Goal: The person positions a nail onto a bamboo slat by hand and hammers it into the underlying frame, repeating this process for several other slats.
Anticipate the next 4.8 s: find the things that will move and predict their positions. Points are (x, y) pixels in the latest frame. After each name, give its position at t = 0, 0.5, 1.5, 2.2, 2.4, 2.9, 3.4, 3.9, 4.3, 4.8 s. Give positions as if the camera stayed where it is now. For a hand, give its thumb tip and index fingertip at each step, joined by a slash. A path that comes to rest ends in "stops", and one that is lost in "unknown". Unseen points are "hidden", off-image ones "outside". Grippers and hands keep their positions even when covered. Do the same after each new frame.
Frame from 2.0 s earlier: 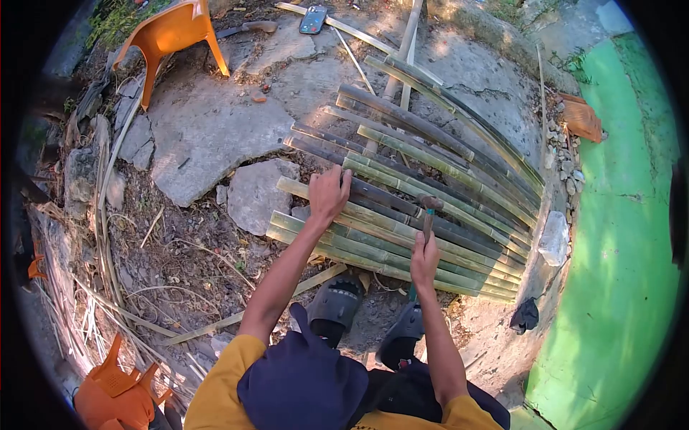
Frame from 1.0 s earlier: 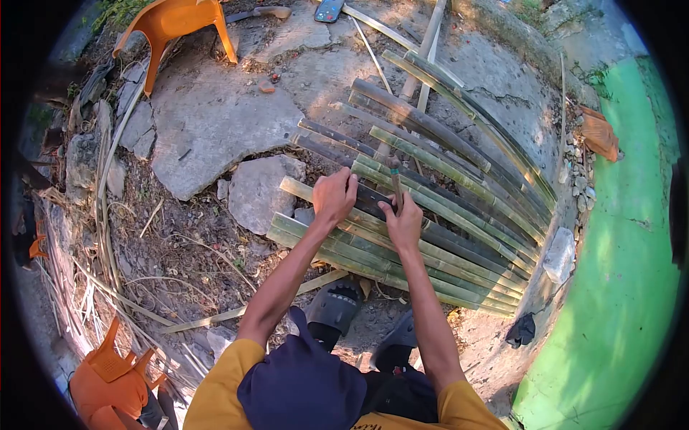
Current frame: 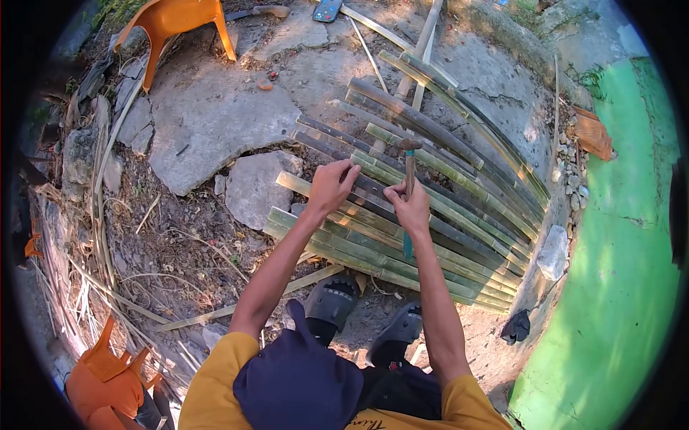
hammer with teal-banded handle: (409, 188) (405, 189) (402, 194) (390, 204) (389, 205) (393, 200) (394, 202) (396, 200) (392, 198) (392, 194)
left hand: (356, 165)/(351, 173) (353, 168)/(348, 174) (357, 178)/(351, 172) (358, 211)/(349, 181) (356, 204)/(347, 186) (355, 192)/(345, 182) (354, 179)/(343, 181) (352, 178)/(345, 182) (351, 177)/(342, 182) (363, 193)/(346, 184)
right hand: (386, 187)/(401, 187) (380, 191)/(394, 190) (382, 200)/(394, 196) (367, 222)/(384, 204) (367, 220)/(384, 204) (375, 205)/(387, 202) (374, 206)/(387, 204) (375, 205)/(389, 205) (376, 204)/(390, 201) (378, 203)/(392, 199)

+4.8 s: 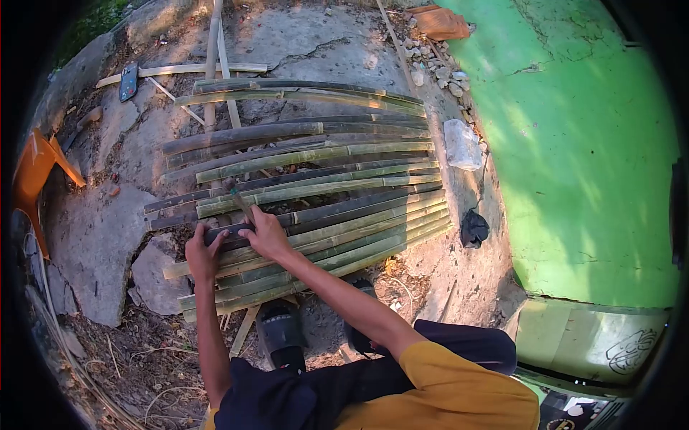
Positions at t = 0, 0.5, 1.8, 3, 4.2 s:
hammer with teal-banded handle: (248, 212) (280, 221) (406, 213) (251, 209) (255, 210)
left hand: (224, 228)/(208, 231) (225, 228)/(208, 226) (213, 228)/(208, 221) (211, 226)/(208, 231) (207, 225)/(204, 229)
right hand: (241, 228)/(250, 216) (281, 223)/(285, 214) (404, 199)/(401, 207) (242, 224)/(252, 213) (241, 227)/(252, 216)

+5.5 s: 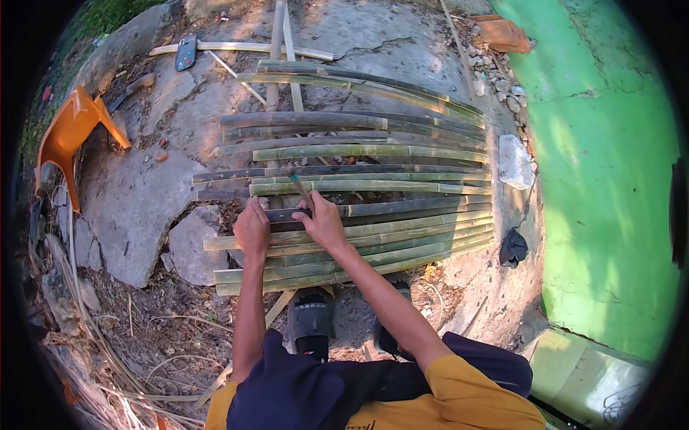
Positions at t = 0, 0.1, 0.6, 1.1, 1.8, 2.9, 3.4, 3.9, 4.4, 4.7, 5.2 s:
hammer with teal-banded handle: (307, 199) (307, 199) (310, 207) (308, 244) (312, 246) (301, 245) (300, 234) stops
left hand: (256, 197)/(257, 199) (255, 196)/(256, 197) (255, 196)/(258, 205) stops
right hand: (295, 211)/(307, 202) (294, 211)/(307, 202) (308, 208)/(309, 205) (305, 244)/(305, 237) (301, 245)/(305, 245) (300, 242)/(306, 240) (292, 239)/(299, 236) (299, 237)/(305, 236) stops

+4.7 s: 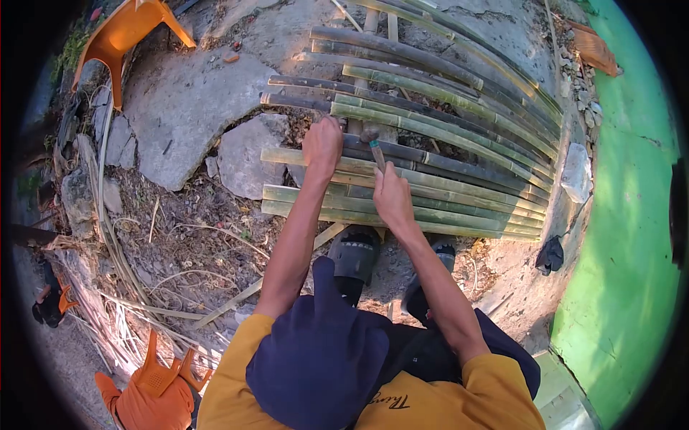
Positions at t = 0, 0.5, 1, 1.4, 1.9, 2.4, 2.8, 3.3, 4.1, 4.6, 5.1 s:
hammer with teal-banded handle: (382, 167) (380, 168) (464, 139) (543, 215) (518, 262) (512, 266) (500, 260) (494, 262) (493, 264) hidden hidden
green bamboo slat: (445, 133) (445, 133) (445, 133) (445, 133) (445, 133) (450, 137) (451, 137) (452, 148) (448, 147) (444, 143) (456, 145)
left hand: (331, 110)/(329, 129) (331, 110)/(329, 129) (347, 114)/(333, 125) (365, 142)/(341, 130) (366, 144)/(339, 136) (352, 115)/(327, 106) (347, 111)/(338, 95) (343, 135)/(336, 119) (347, 122)/(337, 116) (341, 116)/(336, 112) (349, 123)/(344, 115)
right hand: (377, 165)/(383, 167) (377, 168)/(384, 171) (463, 136)/(462, 143) (545, 209)/(542, 215) (520, 262)/(518, 270) (511, 264)/(508, 273) (501, 259)/(498, 265) (496, 260)/(493, 267) (493, 264)/(491, 271) (463, 287)/(467, 286) (506, 281)/(514, 279)

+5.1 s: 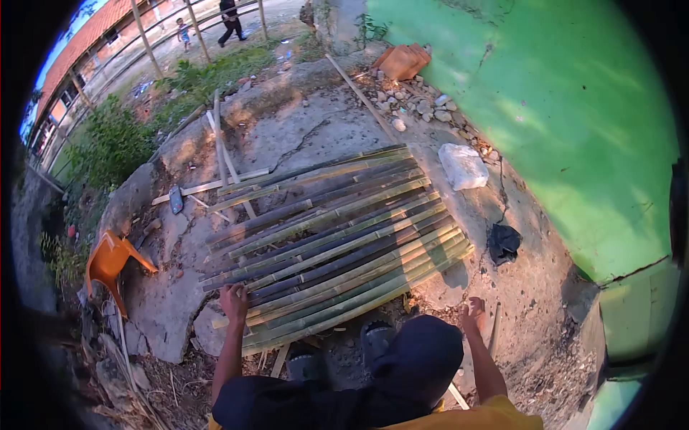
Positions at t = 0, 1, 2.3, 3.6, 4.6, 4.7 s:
black plastic bag: (503, 243) (498, 243) (478, 305) stops
right hand: (466, 304)/(470, 296) (498, 244)/(501, 243) (481, 304)/(486, 303) (484, 313)/(479, 312) (504, 314)/(505, 311) (500, 315)/(502, 312)

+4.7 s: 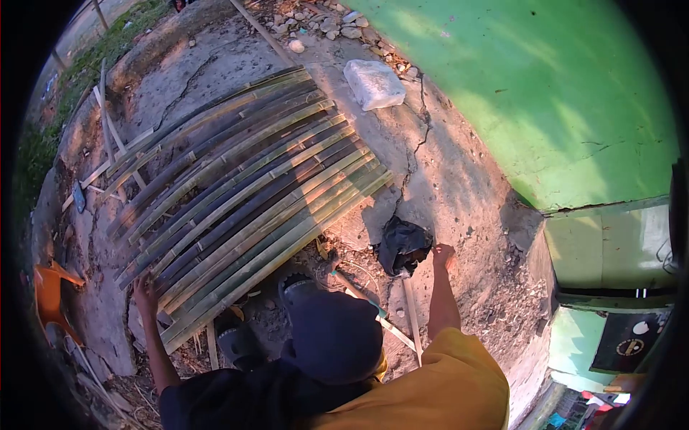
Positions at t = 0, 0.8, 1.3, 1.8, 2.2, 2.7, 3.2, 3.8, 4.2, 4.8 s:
hammer with teal-banded handle: (355, 290) (355, 290) (355, 290) (355, 290) (355, 290) (355, 290) (355, 290) (339, 265) (184, 258) (171, 251)
green bamboo slat: (236, 203) (195, 229) (169, 242) (162, 244) (170, 236) (202, 219) (219, 213) (189, 228) (184, 232) (192, 225)
small metal nail: (433, 248) (279, 142) (152, 267) (149, 271) (150, 273) stops
right hand: (434, 247)/(436, 244) (276, 126)/(275, 117) (151, 264)/(152, 260) (151, 267)/(149, 265) (150, 271)/(146, 269) (159, 250)/(156, 243) (358, 288)/(365, 278) (338, 267)/(342, 262) (188, 261)/(194, 257) (175, 253)/(172, 243)

